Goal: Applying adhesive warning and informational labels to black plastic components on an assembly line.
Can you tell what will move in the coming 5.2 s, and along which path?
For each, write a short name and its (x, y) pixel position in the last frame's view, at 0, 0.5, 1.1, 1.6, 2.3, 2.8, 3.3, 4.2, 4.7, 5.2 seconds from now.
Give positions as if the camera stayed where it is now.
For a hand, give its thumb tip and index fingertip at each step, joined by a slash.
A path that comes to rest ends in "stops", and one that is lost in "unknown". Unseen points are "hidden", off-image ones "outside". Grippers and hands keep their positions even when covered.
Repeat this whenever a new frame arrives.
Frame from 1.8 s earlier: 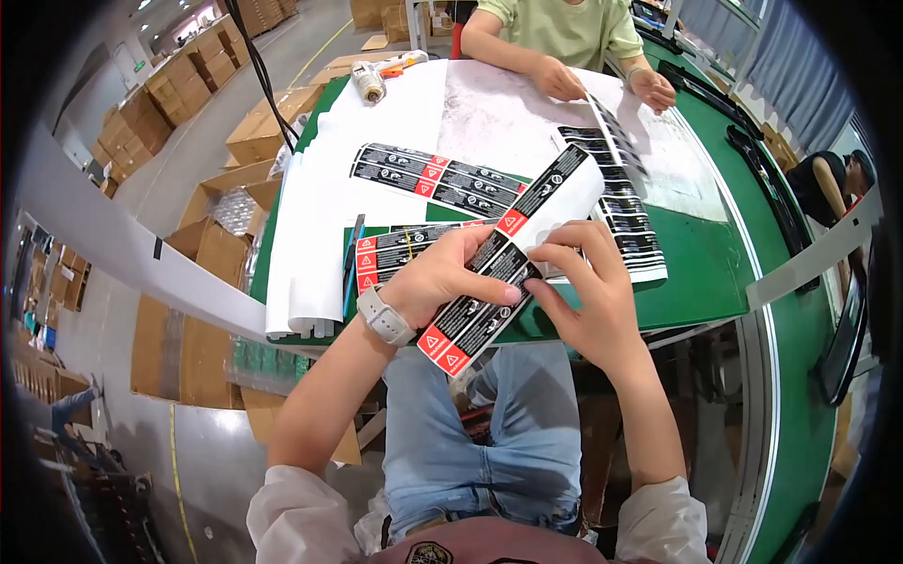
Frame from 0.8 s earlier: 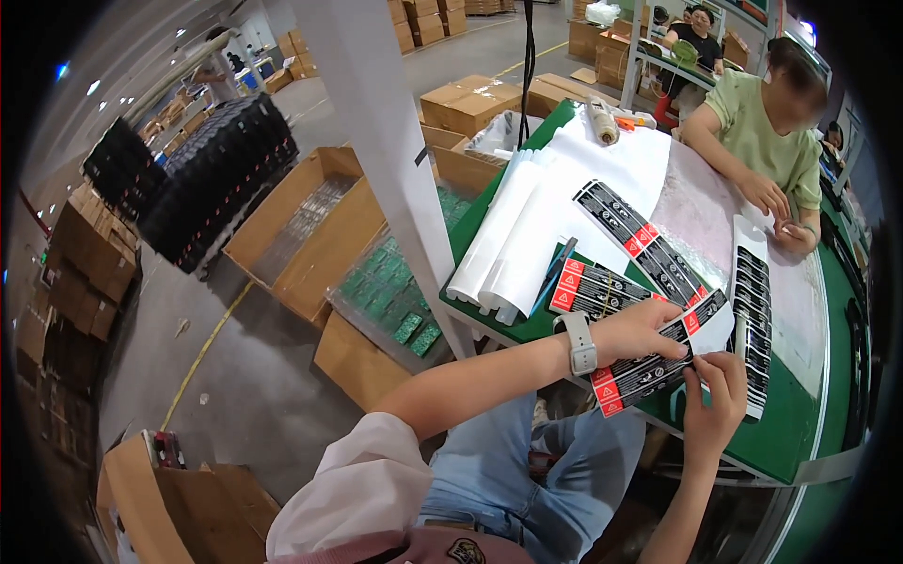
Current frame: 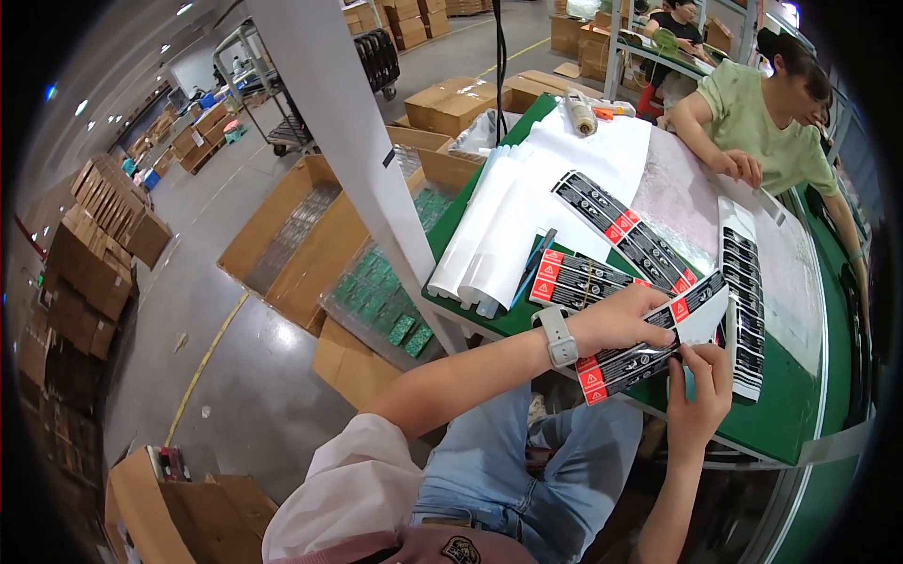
white backing sheet with warning labels: (655, 340) (630, 252) (633, 267) stops
black and red warning label: (632, 375) outside hidden hidden (631, 520) (575, 458) (523, 434) (512, 437) stops
long black plastic housing: (858, 360) (858, 360) hidden hidden (637, 555) (569, 457) (562, 435) stops
black and red warning label: (622, 360) (580, 248) hidden hidden (607, 274) stops
black and red warning label: (697, 296) (652, 205) hidden hidden (689, 251) stops
left hand: (673, 346)/(683, 327) (614, 244)/(624, 211) (692, 372)/(696, 372) outside/(746, 555) (462, 435)/(508, 435) (477, 440)/(496, 418) (484, 414)/(492, 412) (486, 421)/(474, 422) (482, 428)/(452, 425) (482, 423)/(453, 416)
right hand: (677, 364)/(686, 349) (751, 482)/(761, 479) unknown

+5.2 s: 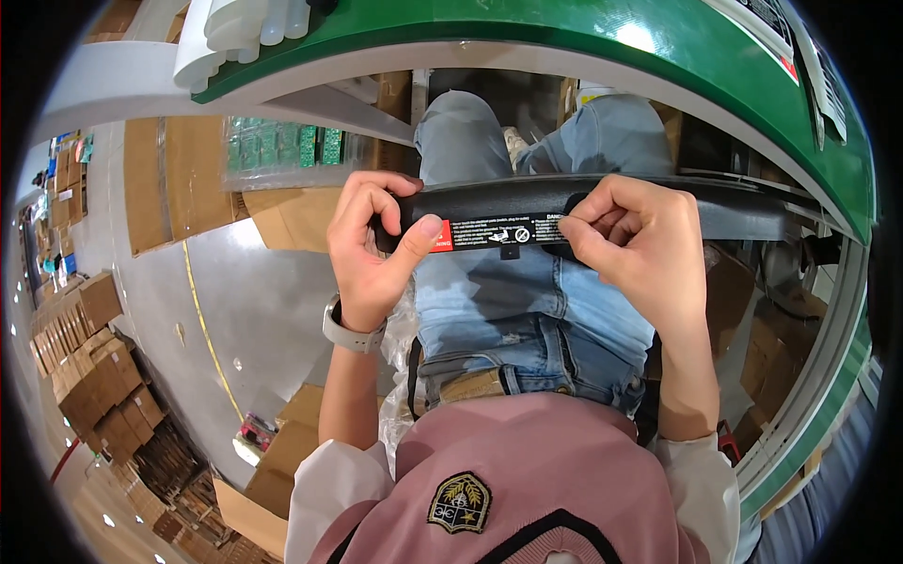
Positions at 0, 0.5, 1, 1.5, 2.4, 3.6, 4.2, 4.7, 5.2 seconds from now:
long black plastic housing: (586, 213) (590, 208) (635, 205) (726, 330) hidden hidden hidden hidden hidden
left hand: (437, 220)/(389, 231) (429, 212)/(386, 228) (421, 202)/(390, 221) (292, 203)/(304, 194) outside unknown
right hand: (572, 227)/(582, 227) (596, 224)/(642, 219) (705, 220)/(704, 180) (784, 417)/(807, 413) unknown

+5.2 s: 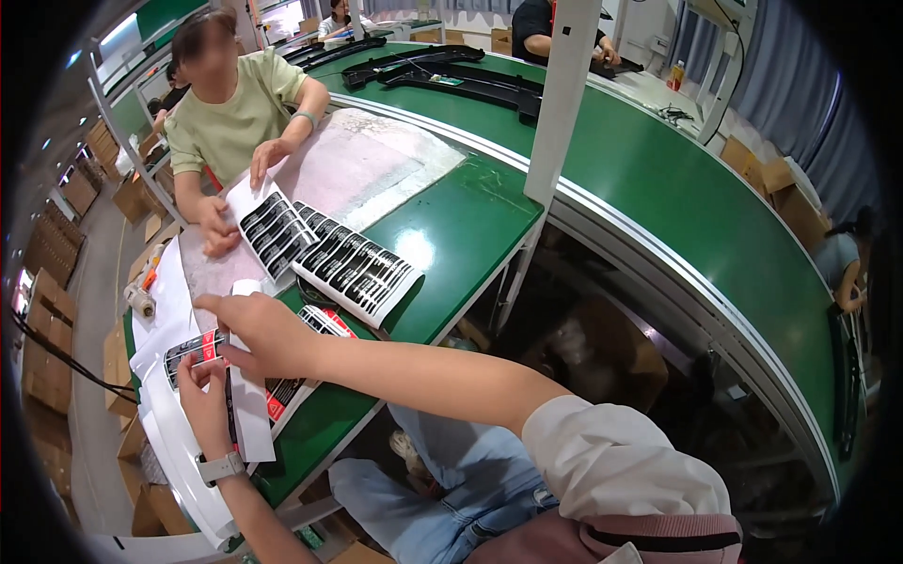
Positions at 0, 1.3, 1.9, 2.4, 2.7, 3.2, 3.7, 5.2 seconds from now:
black and red warning label: (219, 327) (189, 358) stops
left hand: (215, 363)/(194, 351) (238, 369)/(234, 363) stops
right hand: (227, 353)/(199, 297) (253, 373)/(200, 337) (253, 374)/(200, 338) (252, 374)/(200, 335) (254, 374)/(201, 332) (248, 372)/(196, 332) (249, 374)/(197, 333) (251, 376)/(204, 342)

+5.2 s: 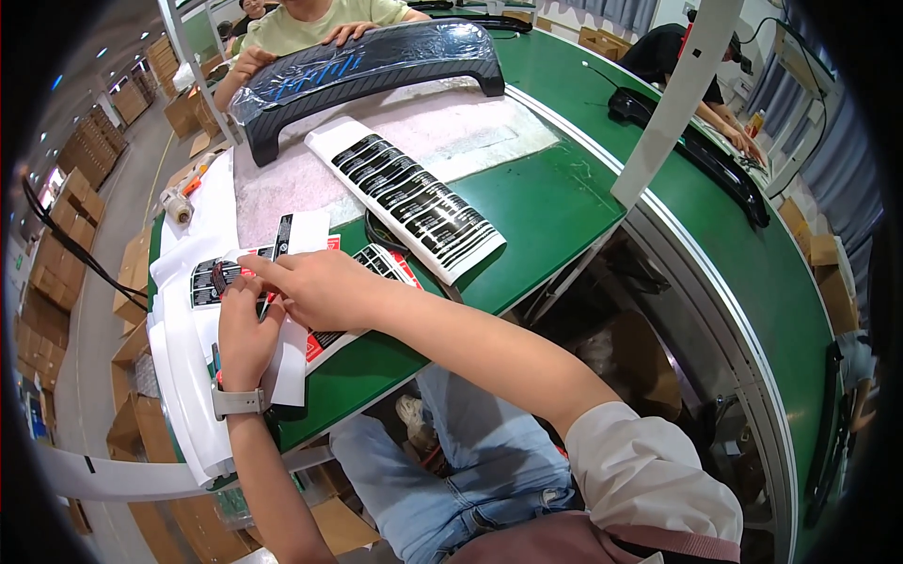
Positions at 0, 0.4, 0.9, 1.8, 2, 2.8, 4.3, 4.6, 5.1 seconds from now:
white backing sheet with warning labels: (293, 313) (294, 314) (294, 315) (295, 314) (294, 315) (289, 317) (277, 303) stops
black and red warning label: (226, 274) (225, 272) (224, 273) (223, 273) (223, 272) (254, 287) (764, 316) (741, 362) (696, 451)
long black plastic housing: (701, 148) (701, 148) (701, 148) (701, 148) (701, 148) (701, 148) (819, 372) (813, 399) (787, 392)
left hand: (276, 302)/(270, 289) (276, 302)/(273, 286) (277, 301)/(273, 287) (278, 301)/(273, 283) (277, 302)/(272, 285) (273, 303)/(267, 291) (659, 390)/(665, 389) (712, 400)/(714, 385) (686, 394)/(692, 376)
right hand: (289, 306)/(246, 258) (290, 305)/(248, 255) (292, 304)/(249, 257) (288, 306)/(248, 257) (287, 306)/(248, 256) (293, 293)/(303, 286) (744, 368)/(779, 300) (731, 419)/(753, 366) (712, 454)/(728, 458)

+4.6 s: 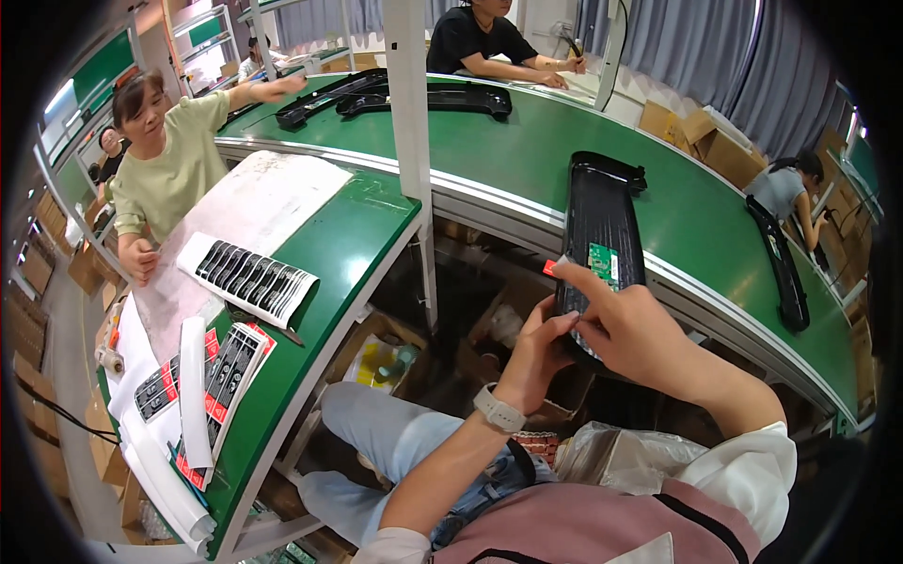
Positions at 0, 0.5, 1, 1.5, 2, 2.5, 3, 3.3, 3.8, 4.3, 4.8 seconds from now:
black and red warning label: (553, 268) (484, 370) (390, 189) (308, 469) (336, 509) (325, 521) (331, 531) stops
long black plastic housing: (600, 254) (577, 262) (491, 311) (345, 472) (332, 477) (320, 496) (328, 504) (328, 505) (334, 503) (339, 499) (346, 495)
left hand: (565, 315)/(571, 301) (536, 324)/(538, 305) (380, 445)/(373, 372) outside/(267, 546) (315, 532)/(307, 525) (312, 548)/(313, 540) (318, 550)/(319, 561) stops
right hand: (584, 322)/(568, 264) (519, 365)/(534, 361) (522, 224)/(468, 187) (386, 438)/(348, 451) (370, 493)/(346, 490) (339, 492)/(340, 488) (345, 499)/(349, 496) (346, 497)/(349, 493) (346, 496)/(351, 493) (346, 496)/(350, 492) (352, 493)/(353, 479)

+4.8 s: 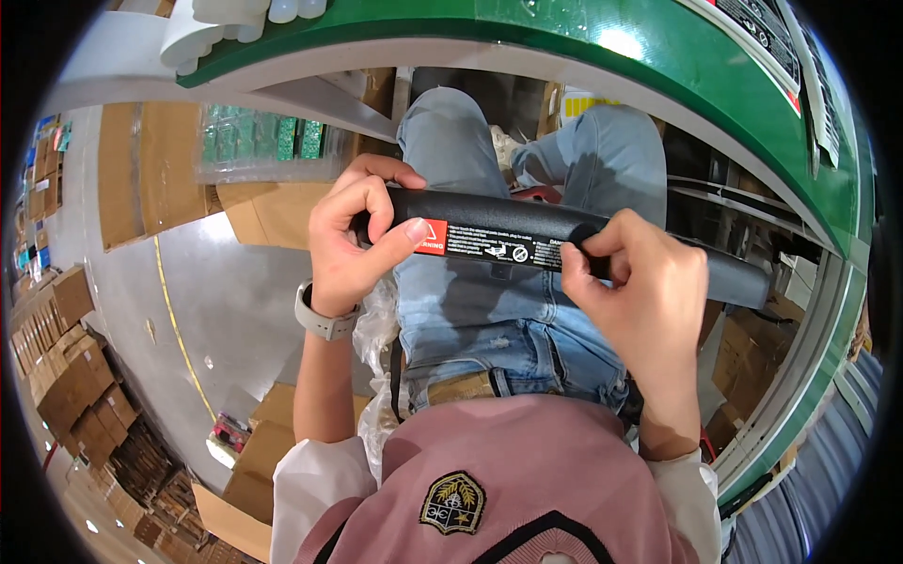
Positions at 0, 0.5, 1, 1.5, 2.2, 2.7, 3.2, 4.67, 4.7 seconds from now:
black and red warning label: (490, 245) (495, 213) (497, 217) hidden hidden hidden hidden hidden hidden
long black plastic housing: (571, 240) (602, 227) (622, 240) (825, 435) (831, 397) (831, 397) hidden hidden hidden
black and red warning label: hidden hidden hidden hidden hidden hidden hidden (818, 483) (796, 499)
left hand: (421, 226)/(370, 236) (419, 197)/(370, 209) (387, 172)/(363, 176) (640, 295)/(640, 276) unknown
right hand: (577, 248)/(617, 255) (648, 262)/(640, 204) (734, 304)/(749, 278) (765, 458)/(757, 457) (854, 311)/(863, 302) unknown

